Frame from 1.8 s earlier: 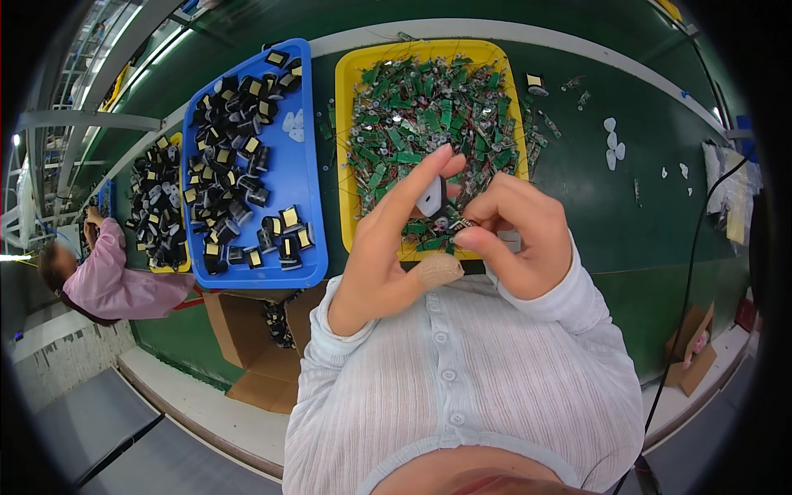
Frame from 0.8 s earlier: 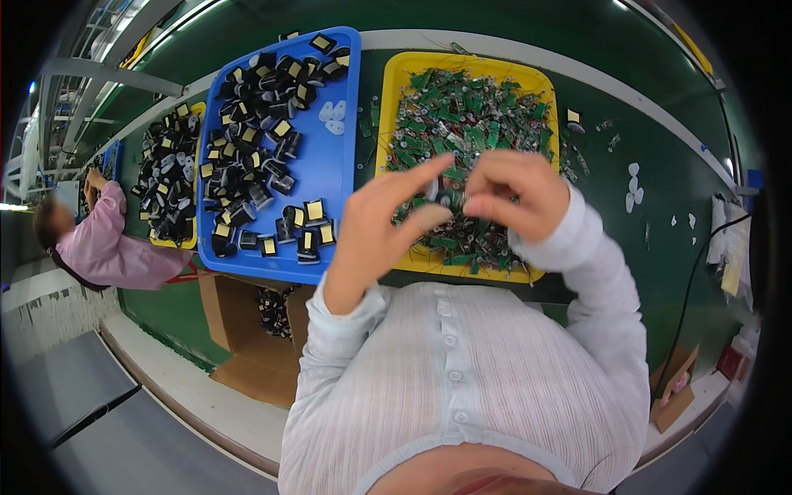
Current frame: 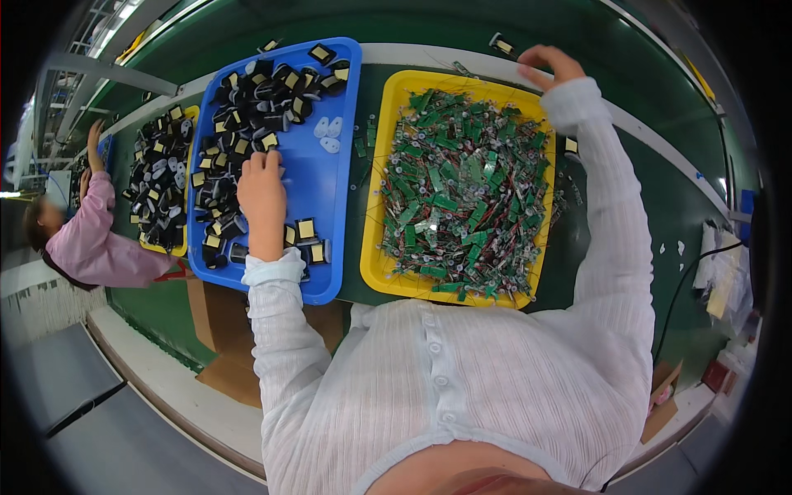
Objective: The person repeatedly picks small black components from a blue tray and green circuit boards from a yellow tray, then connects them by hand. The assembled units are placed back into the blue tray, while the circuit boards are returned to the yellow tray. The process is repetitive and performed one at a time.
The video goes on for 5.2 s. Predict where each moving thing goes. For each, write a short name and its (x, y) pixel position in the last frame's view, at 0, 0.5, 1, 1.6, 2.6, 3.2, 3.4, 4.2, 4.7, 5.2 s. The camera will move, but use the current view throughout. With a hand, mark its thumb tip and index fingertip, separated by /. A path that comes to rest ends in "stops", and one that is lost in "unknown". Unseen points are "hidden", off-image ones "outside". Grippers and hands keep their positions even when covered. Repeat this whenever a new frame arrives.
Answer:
black plastic housing with yellow pad: (269, 144) (306, 185) (465, 211) (482, 241) (503, 266) (508, 275) (498, 281) (475, 288) (473, 291) (475, 295)
small green circuit board: hidden hidden (493, 251) (488, 270) (474, 279) (471, 282) (469, 288) (488, 273) (482, 275) (475, 280)
left hand: (276, 170)/(277, 163) (294, 203)/(287, 192) (420, 217)/(430, 198) (455, 256)/(450, 233) (464, 277)/(461, 255) (466, 289)/(467, 256) (455, 292)/(456, 262) (454, 278)/(455, 236) (462, 289)/(451, 234) (465, 295)/(458, 229)
right hand: (520, 69)/(525, 62) (508, 140)/(500, 126) (501, 238)/(485, 231) (495, 269)/(481, 261) (473, 284)/(482, 274) (474, 287)/(479, 275) (467, 297)/(472, 283) (497, 284)/(497, 264) (489, 288)/(494, 268) (475, 293)/(477, 286)

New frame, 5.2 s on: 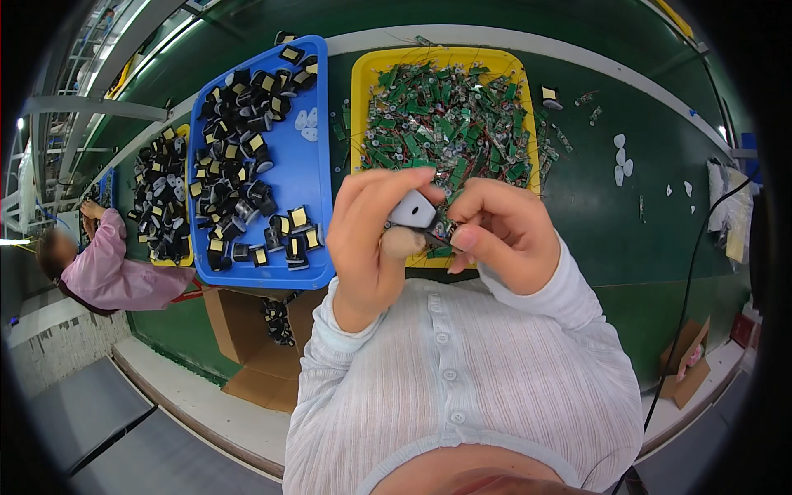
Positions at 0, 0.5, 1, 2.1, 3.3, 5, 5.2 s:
black plastic housing with yellow pad: (418, 215) (422, 202) (462, 23) (267, 42) stops
black plastic housing with yellow pad: hidden hidden (254, 154) (319, 169) (480, 178) (446, 219) (447, 223)
small green circuit board: hidden hidden hidden (449, 123) (476, 227) (471, 234) (469, 231)
left hand: (434, 237)/(417, 173) (433, 225)/(420, 165) (288, 170)/(274, 146) (335, 196)/(315, 183) (461, 241)/(451, 201) (436, 245)/(423, 180) (438, 245)/(429, 180)
right hand: (450, 237)/(452, 230) (452, 228)/(451, 211) (467, 33)/(466, 21) (462, 134)/(458, 122) (460, 226)/(486, 221) (479, 241)/(480, 227) (475, 232)/(478, 227)

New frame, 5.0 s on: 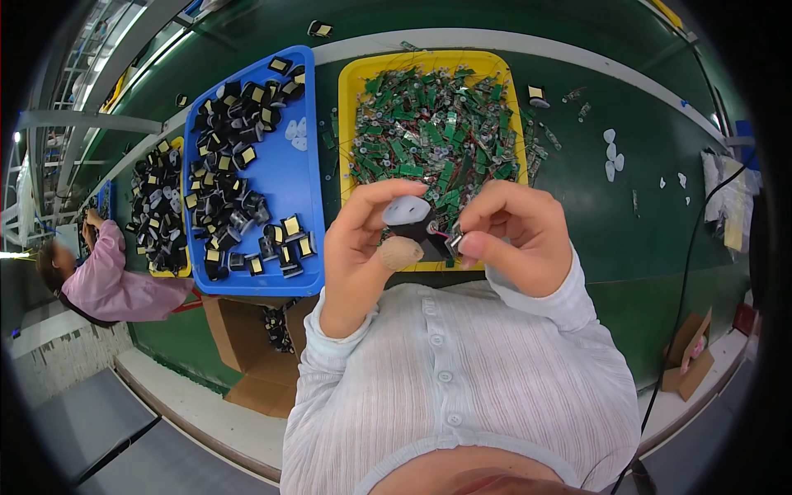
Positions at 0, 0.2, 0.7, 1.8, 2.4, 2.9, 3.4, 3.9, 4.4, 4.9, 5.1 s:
black plastic housing with yellow pad: (415, 224) (416, 228) (411, 231) (424, 226) (251, 200) (436, 15) (367, 25) stops
black plastic housing with yellow pad: hidden hidden hidden hidden hidden (223, 192) (248, 209) (321, 206) (445, 189) (420, 168) (426, 172)
small green circuit board: (454, 236) (453, 234) (449, 230) (431, 228) (391, 165) hidden hidden hidden hidden hidden hidden
small green circuit board: hidden hidden hidden hidden hidden hidden hidden (406, 158) (474, 231) (454, 234) (458, 237)
left hand: (420, 249)/(406, 185) (422, 249)/(412, 185) (434, 247)/(411, 185) (417, 244)/(427, 181) (346, 201)/(325, 166) (232, 189)/(225, 189) (232, 210)/(245, 210) (297, 212)/(317, 205) (461, 245)/(432, 199) (452, 216)/(409, 182) (451, 221)/(409, 185)
right hand: (462, 243)/(464, 229) (458, 235)/(462, 229) (455, 236)/(460, 223) (440, 235)/(448, 221) (406, 159)/(401, 143) (461, 22)/(466, 17) (438, 154)/(430, 136) (415, 164)/(419, 156) (478, 216)/(483, 202) (454, 210)/(445, 197) (461, 221)/(453, 208)

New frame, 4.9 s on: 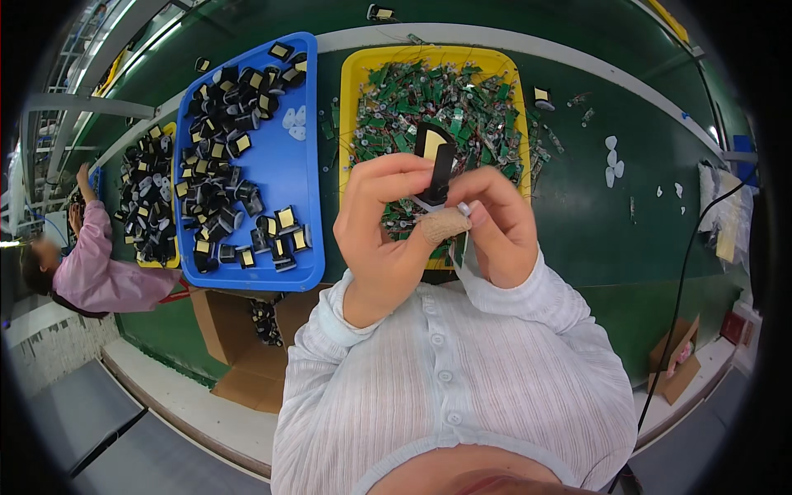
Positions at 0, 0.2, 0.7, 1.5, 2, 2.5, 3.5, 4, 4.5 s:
black plastic housing with yellow pad: (433, 165) (439, 170) (457, 202) (455, 211) (451, 199) (433, 215) (429, 221) (430, 233) (420, 214)
small green circuit board: (465, 235) (469, 239) (475, 235) (462, 236) (458, 226) (455, 244) (461, 226) (456, 241) (443, 234)
left hand: (464, 216)/(422, 179) (463, 222)/(422, 182) (473, 256)/(446, 208) (451, 245)/(437, 220) (445, 234)/(433, 202) (440, 250)/(417, 188) (449, 245)/(429, 183) (441, 247)/(428, 183) (441, 239)/(426, 177)
right hand: (467, 210)/(458, 197) (474, 223)/(466, 209) (463, 233)/(483, 222) (457, 238)/(469, 221) (457, 240)/(463, 216) (467, 251)/(466, 229) (467, 243)/(467, 219) (460, 249)/(458, 240) (449, 245)/(450, 233)

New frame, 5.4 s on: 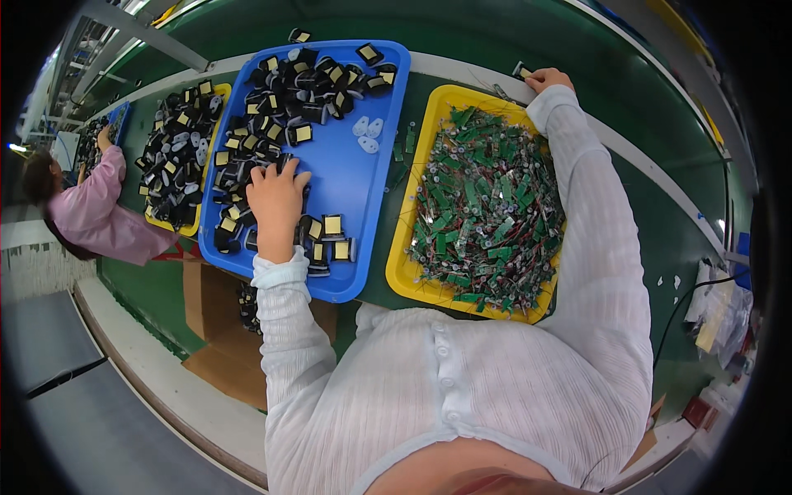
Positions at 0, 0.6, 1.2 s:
black plastic housing with yellow pad: (285, 165) (293, 165) (360, 224)
left hand: (304, 174)/(290, 162) (311, 174)/(290, 175) (379, 250)/(365, 229)
right hand: (528, 79)/(532, 74) (506, 198)/(506, 186) (441, 229)/(435, 220)

